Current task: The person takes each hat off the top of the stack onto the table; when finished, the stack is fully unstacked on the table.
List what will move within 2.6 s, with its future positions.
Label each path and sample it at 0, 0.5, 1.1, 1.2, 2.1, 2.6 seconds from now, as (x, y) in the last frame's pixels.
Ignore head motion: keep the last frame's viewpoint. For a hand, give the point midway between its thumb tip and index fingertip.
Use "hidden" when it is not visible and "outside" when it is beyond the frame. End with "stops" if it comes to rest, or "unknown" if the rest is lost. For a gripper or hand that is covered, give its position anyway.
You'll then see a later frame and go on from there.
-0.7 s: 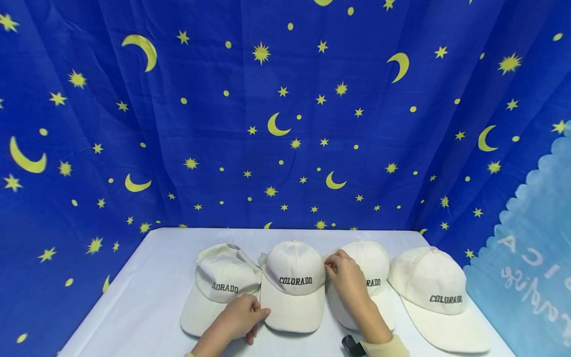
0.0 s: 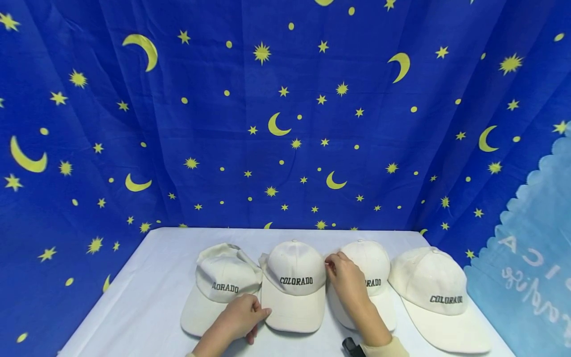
left hand: (263, 317) (263, 318) (262, 319) (263, 322) (223, 327) (216, 333)
right hand: (324, 265) (324, 267) (324, 264) (323, 260) (250, 272) (240, 289)

